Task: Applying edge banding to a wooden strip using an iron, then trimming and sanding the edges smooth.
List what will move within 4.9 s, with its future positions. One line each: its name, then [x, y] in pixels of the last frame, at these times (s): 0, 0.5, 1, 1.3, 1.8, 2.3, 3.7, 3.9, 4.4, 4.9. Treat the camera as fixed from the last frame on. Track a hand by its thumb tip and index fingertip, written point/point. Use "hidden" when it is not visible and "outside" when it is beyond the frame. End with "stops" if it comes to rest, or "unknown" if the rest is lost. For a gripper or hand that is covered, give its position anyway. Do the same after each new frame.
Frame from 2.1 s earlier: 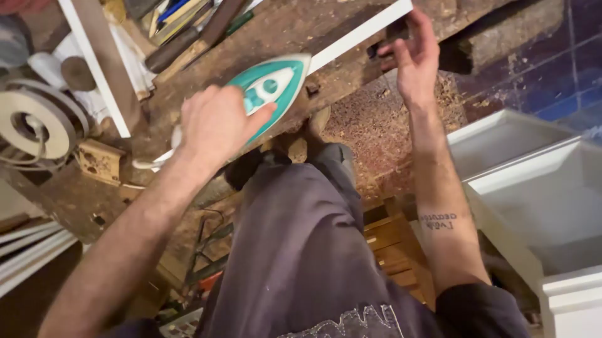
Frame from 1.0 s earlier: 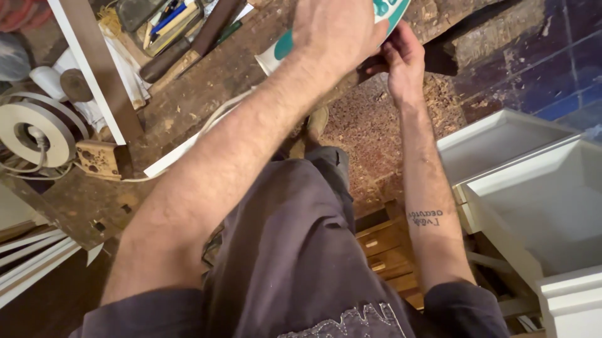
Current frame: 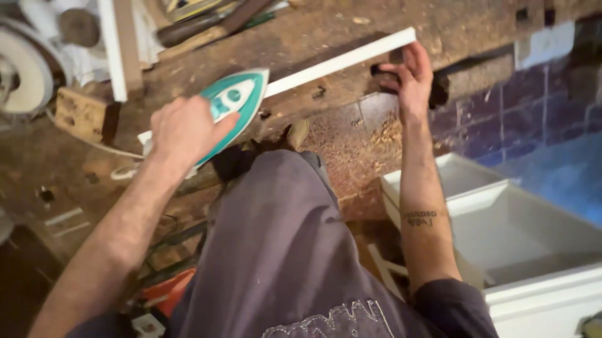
teal and white clothes iron: [214, 117] [94, 184] outside outside outside [9, 186] stops
wooden strip with white edge banding: [277, 87] [237, 101] [197, 115] [207, 113] [194, 110] [194, 110] [300, 69] [290, 77] [298, 77] [280, 92]
wooden block with drilled holes: [85, 115] [85, 115] [85, 115] [85, 115] [85, 115] [85, 115] [398, 54] [406, 47] [89, 166] [88, 133]
left hand: [239, 115]/[205, 130] [43, 223]/[34, 217] outside outside outside [73, 128]/outside [413, 29]/outside [420, 34]/outside [88, 146]/[78, 135] [80, 139]/[7, 101]
right hand: [395, 67]/[408, 40] [358, 76]/[362, 46] [209, 116]/[199, 104] [222, 114]/[215, 104] [143, 188]/[80, 187] [190, 129]/[167, 109] [404, 24]/[409, 10] [409, 29]/[411, 20] [391, 31]/[405, 23] [360, 67]/[379, 24]

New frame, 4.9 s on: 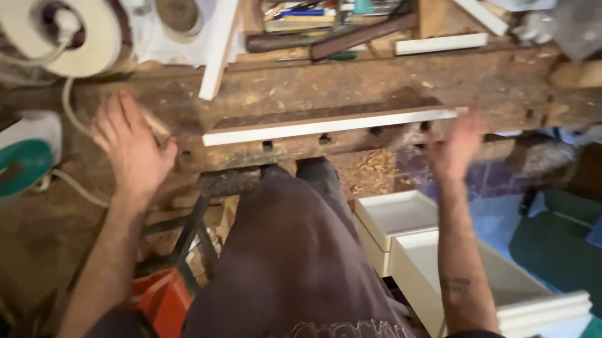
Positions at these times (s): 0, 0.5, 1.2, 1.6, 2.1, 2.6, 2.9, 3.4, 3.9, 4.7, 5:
wooden strip with white edge banding: [334, 125] [381, 124] [467, 117] [525, 104] [554, 101] [546, 103] stops
wooden block with drilled holes: [141, 122] [132, 140] stops
wooden strip with white edge banding: [222, 38] [222, 38] [222, 38] [222, 38] outside [294, 56] [303, 137] [261, 154] [252, 157] [283, 158] [261, 158]
trimming blade with dark wooden handle: [299, 40] [299, 40] [299, 40] [299, 40] [299, 40] [299, 40] [299, 40] [282, 48] [295, 115] [171, 217] [196, 198]
left hand: [174, 142]/[124, 92] [306, 141]/[299, 106] [415, 98]/[394, 80] [408, 88]/[394, 72] [250, 15]/[233, 8] [253, 160]/[236, 167] [252, 157]/[251, 146] [242, 173]/[221, 150] [188, 184]/[246, 175] [168, 228]/[137, 210] [176, 211]/[151, 187]
right hand: [429, 134]/[461, 111] [400, 121]/[398, 113] [581, 105]/[579, 101] outside [587, 95]/[597, 88] [474, 140]/[475, 137] [339, 102]/[333, 88] [242, 71]/[229, 44] [265, 139]/[250, 131] [196, 181]/[180, 157] [190, 174]/[181, 160]

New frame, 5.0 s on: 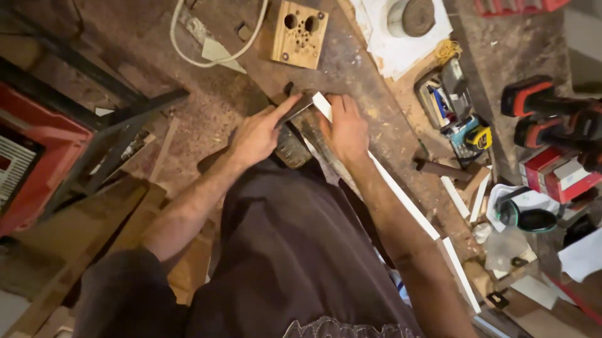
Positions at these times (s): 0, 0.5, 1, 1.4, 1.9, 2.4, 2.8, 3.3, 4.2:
wooden strip with white edge banding: [376, 165] [371, 148] [373, 145] [379, 148] [387, 157] [420, 167] [424, 173] [404, 185] [393, 187]
trimming blade with dark wooden handle: [273, 127] [271, 127] [278, 126] [279, 124] [265, 104] [263, 101] [271, 95] [262, 74] [254, 68]
left hand: [279, 129]/[298, 95] [277, 126]/[294, 90] [275, 123]/[297, 88] [280, 118]/[299, 86] [286, 103]/[300, 72] [307, 102]/[318, 86] [323, 109]/[335, 99] [316, 113]/[323, 113] [309, 116]/[322, 113]
right hand: [319, 116]/[328, 101] [316, 109]/[326, 96] [320, 111]/[330, 100] [322, 115]/[331, 101] [326, 121]/[335, 108] [328, 122]/[329, 113] [363, 152]/[360, 155] [373, 173]/[377, 171] [361, 185]/[370, 172]

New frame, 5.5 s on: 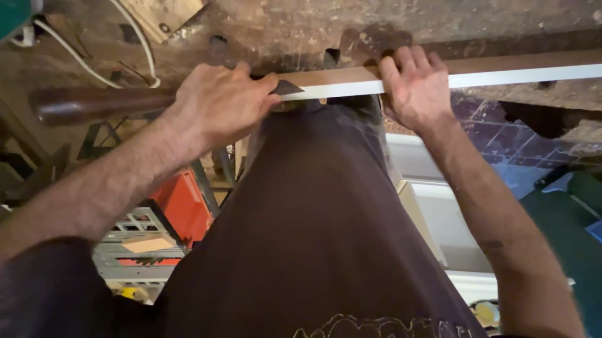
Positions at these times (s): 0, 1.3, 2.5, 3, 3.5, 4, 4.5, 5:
wooden strip with white edge banding: [442, 76] [446, 77] [480, 76] [470, 75] [467, 75] [483, 74] stops
trimming blade with dark wooden handle: [169, 99] [209, 100] [269, 101] [269, 100] [300, 95] [335, 87] [363, 84] [401, 79]
left hand: [284, 101]/[269, 90] [307, 98]/[305, 79] [365, 95]/[357, 75] [365, 97]/[355, 74] [389, 92]/[380, 73] [424, 85]/[406, 74] [454, 85]/[435, 67] [489, 81]/[469, 70]
right hand: [376, 86]/[389, 66] [388, 81]/[394, 67] [405, 72]/[402, 69] [465, 87]/[487, 52] [471, 90]/[504, 60] [482, 87]/[513, 59] [481, 87]/[510, 56] [486, 88]/[511, 60]

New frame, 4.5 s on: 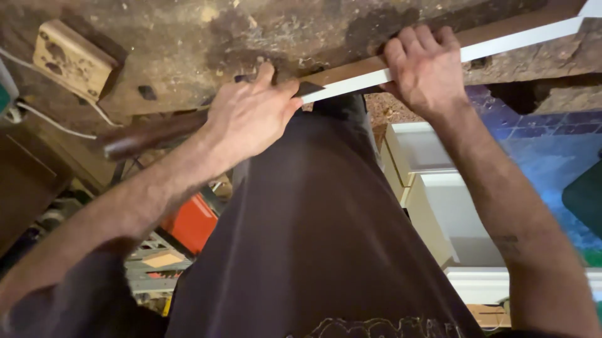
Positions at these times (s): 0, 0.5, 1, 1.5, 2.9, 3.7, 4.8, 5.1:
wooden strip with white edge banding: [376, 73] [379, 76] [364, 78] [368, 78] [378, 73] [389, 72] [419, 68] [421, 69]
trimming blade with dark wooden handle: [209, 120] [240, 110] [210, 120] [248, 108] [302, 98] [290, 94] [358, 84] [359, 90]
left hand: [301, 103]/[293, 86] [331, 93]/[322, 83] [301, 101]/[297, 79] [341, 90]/[337, 70] [396, 75]/[386, 56] [377, 78]/[366, 58] [437, 64]/[423, 52] [436, 69]/[420, 50]
right hand: [379, 86]/[395, 52] [384, 86]/[400, 54] [430, 77]/[455, 34] [435, 62]/[458, 44] [417, 74]/[450, 46] [529, 48]/[554, 19] [553, 54]/[540, 26] [541, 50]/[537, 26]

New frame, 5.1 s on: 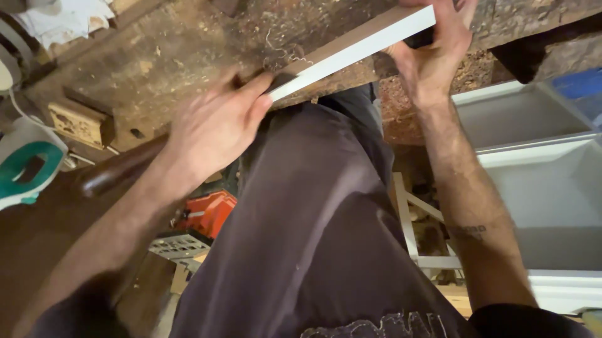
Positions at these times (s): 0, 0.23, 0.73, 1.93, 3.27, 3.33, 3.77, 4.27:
wooden strip with white edge banding: [259, 97] [257, 96] [263, 97] [278, 89] [205, 118] [199, 127] [200, 151] [181, 160]
trimming blade with dark wooden handle: [183, 137] [197, 116] [217, 115] [268, 81] [107, 181] [108, 195] [82, 238] [63, 265]
left hand: [269, 95]/[273, 71] [292, 78]/[292, 56] [318, 71]/[314, 52] [382, 36]/[371, 19] [121, 163]/[110, 139] [120, 178]/[109, 156] [77, 231]/[83, 213] [45, 263]/[45, 236]
right hand: [382, 48]/[401, 9] [383, 49]/[400, 8] [373, 33]/[407, 1] [409, 27]/[406, 8] [317, 57]/[361, 53] [319, 68]/[355, 62] [240, 178]/[278, 142] unknown

